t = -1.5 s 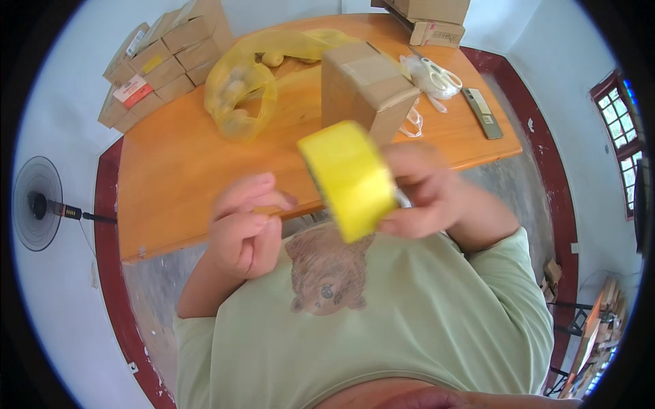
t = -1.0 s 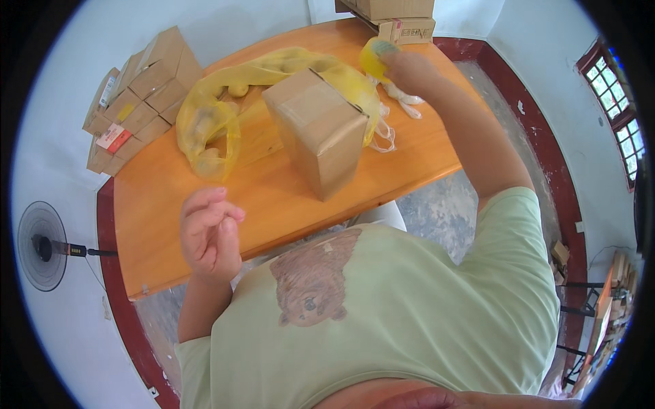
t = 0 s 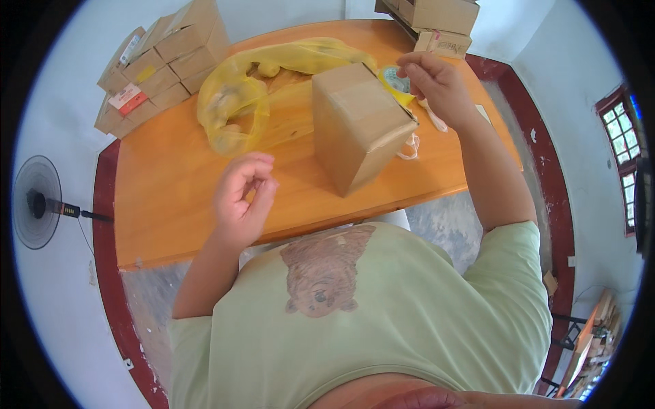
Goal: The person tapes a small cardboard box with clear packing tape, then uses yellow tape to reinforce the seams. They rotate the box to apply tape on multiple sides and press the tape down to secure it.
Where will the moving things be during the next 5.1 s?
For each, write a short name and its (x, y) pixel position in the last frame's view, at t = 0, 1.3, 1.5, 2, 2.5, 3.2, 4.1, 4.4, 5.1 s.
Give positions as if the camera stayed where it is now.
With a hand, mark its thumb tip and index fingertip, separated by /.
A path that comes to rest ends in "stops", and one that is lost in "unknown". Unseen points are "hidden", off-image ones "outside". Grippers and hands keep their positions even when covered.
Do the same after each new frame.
small taped cardboard box: (360, 126) (350, 131) stops
left hand: (270, 183)/(268, 169) (322, 117)/(329, 132) (328, 121)/(333, 141) (328, 125)/(331, 145) (326, 125)/(331, 140) (336, 125)/(336, 141) (328, 120)/(333, 95) (332, 99)/(332, 68) (334, 153)/(308, 91)
right hand: (406, 66)/(398, 67) (376, 122)/(377, 103) (368, 141)/(376, 106) (356, 146)/(373, 102) (358, 142)/(347, 106) (362, 145)/(359, 129) (360, 151)/(371, 106) (368, 146)/(373, 108) (359, 147)/(367, 111)

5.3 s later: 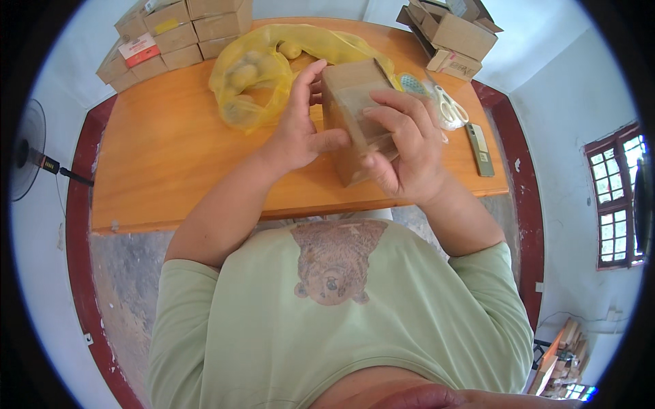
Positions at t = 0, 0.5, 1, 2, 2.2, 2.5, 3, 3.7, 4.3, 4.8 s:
small taped cardboard box: (358, 119) (282, 161) (280, 161) (287, 144) (281, 150) (270, 166) (291, 143) (287, 151) (275, 159) (274, 167)
left hand: (347, 141)/(320, 63) (215, 171)/(230, 141) (236, 178)/(216, 139) (273, 171)/(247, 102) (270, 179)/(244, 109) (224, 169)/(225, 134) (262, 160)/(253, 104) (269, 122)/(266, 108) (253, 166)/(238, 120) (237, 184)/(221, 130)
right hand: (362, 153)/(376, 109) (315, 195)/(295, 164) (319, 192)/(303, 157) (336, 191)/(326, 121) (325, 194)/(314, 126) (307, 201)/(292, 139) (347, 186)/(332, 119) (335, 193)/(322, 126) (318, 198)/(305, 133) (296, 197)/(287, 141)

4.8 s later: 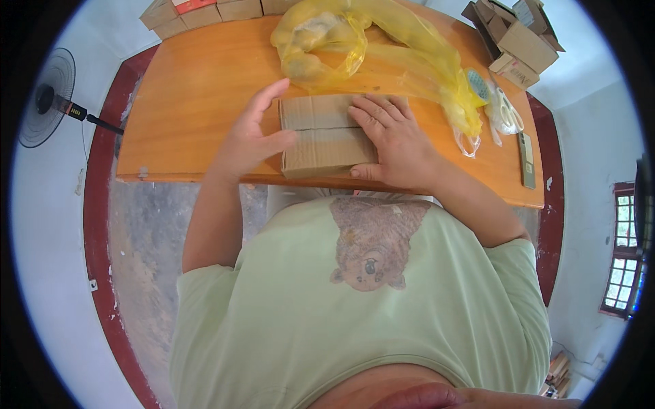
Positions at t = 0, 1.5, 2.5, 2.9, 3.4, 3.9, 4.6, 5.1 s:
small taped cardboard box: (338, 134) (364, 131) (343, 119) (354, 121) (364, 143) stops
left hand: (300, 144)/(284, 86) (332, 168)/(344, 99) (304, 180)/(291, 85) (357, 184)/(353, 67) (378, 197)/(405, 108) (382, 198)/(413, 116) (382, 200)/(410, 153) (382, 198)/(408, 152)
right hand: (356, 169)/(356, 109) (396, 183)/(397, 111) (397, 156)/(368, 116) (391, 154)/(373, 114) (398, 124)/(390, 102) (415, 132)/(410, 142) (407, 138)/(407, 139) (410, 138)/(410, 140)

